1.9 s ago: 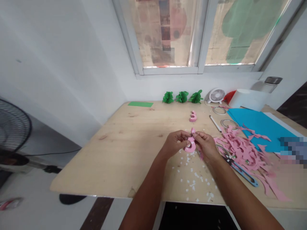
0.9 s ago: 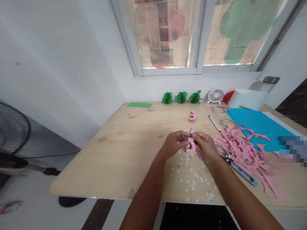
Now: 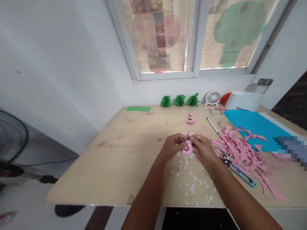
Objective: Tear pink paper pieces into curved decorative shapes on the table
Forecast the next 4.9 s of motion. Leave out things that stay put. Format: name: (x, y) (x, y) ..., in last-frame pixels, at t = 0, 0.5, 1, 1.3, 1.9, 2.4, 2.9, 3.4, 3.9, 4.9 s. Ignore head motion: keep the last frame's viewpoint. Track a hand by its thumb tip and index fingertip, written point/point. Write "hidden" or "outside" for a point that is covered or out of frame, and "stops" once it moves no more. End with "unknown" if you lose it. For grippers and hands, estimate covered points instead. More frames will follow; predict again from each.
pink curved paper cutout: (189, 146) (189, 147) (187, 152) (186, 153) (187, 154) (187, 154) (189, 153) stops
left hand: (188, 145)/(187, 141) (187, 146)/(187, 140) (185, 142)/(185, 136) (185, 141)/(184, 139) (183, 141)/(182, 140) (184, 141)/(184, 139) (183, 138)/(183, 137) (186, 141)/(187, 140) (185, 142)/(187, 142) (183, 140)/(184, 139)
right hand: (190, 138)/(188, 142) (189, 138)/(189, 142) (186, 143)/(185, 147) (185, 144)/(185, 151) (184, 144)/(184, 150) (184, 144)/(183, 149) (186, 141)/(186, 147) stops

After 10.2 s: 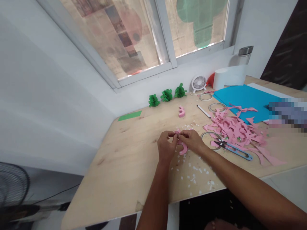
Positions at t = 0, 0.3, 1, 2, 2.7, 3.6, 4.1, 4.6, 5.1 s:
pink curved paper cutout: (183, 145) (183, 145) (182, 145) (183, 145) (182, 145) (188, 136) (187, 137) (183, 137) (183, 139)
left hand: (176, 136)/(175, 136) (176, 136)/(176, 135) (174, 136)/(175, 135) (176, 137)/(177, 137) (171, 136)/(172, 137) (174, 138)/(174, 137) (178, 143)/(179, 142) (177, 139)/(177, 139) (180, 140)/(179, 137)
right hand: (178, 136)/(180, 143) (178, 136)/(179, 141) (178, 136)/(178, 141) (179, 136)/(180, 142) (178, 136)/(179, 141) (185, 127)/(185, 130) (184, 128)/(184, 130) (181, 130)/(180, 130) (181, 130)/(180, 132)

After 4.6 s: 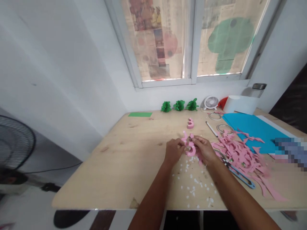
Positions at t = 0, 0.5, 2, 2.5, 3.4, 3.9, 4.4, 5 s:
left hand: (184, 148)/(185, 148) (188, 149)/(187, 147) (188, 147)/(186, 149) (178, 139)/(180, 140) (184, 140)/(182, 138) (185, 142)/(184, 139) (184, 141)/(185, 139) (182, 140)/(182, 138)

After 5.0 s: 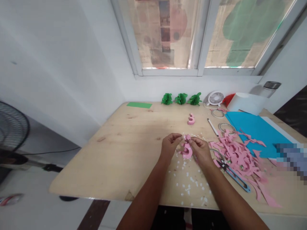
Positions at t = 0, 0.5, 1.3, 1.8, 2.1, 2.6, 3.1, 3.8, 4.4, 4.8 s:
pink curved paper cutout: (187, 148) (190, 145) (182, 140) (181, 140) (186, 144) (188, 146) (191, 141) stops
left hand: (182, 140)/(182, 137) (187, 144)/(187, 141) (180, 139)/(179, 137) (179, 139)/(178, 136) (185, 142)/(184, 139) (185, 144)/(186, 141) (188, 145)/(189, 145) (189, 146)/(189, 148) stops
right hand: (189, 141)/(187, 142) (193, 139)/(190, 138) (191, 139)/(188, 142) (194, 139)/(191, 140) (189, 141)/(189, 145) (189, 142)/(193, 148) (192, 141)/(194, 147) (191, 142)/(193, 148) stops

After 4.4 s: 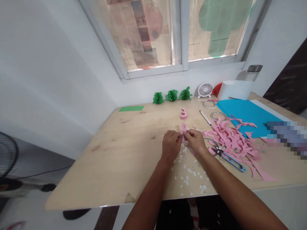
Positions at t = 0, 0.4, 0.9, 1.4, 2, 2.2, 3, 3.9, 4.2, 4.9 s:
left hand: (182, 138)/(182, 139) (182, 139)/(182, 141) (177, 135)/(176, 136) (180, 138)/(181, 138) (182, 139)/(183, 139) (181, 139)/(183, 140) (181, 138)/(182, 139) stops

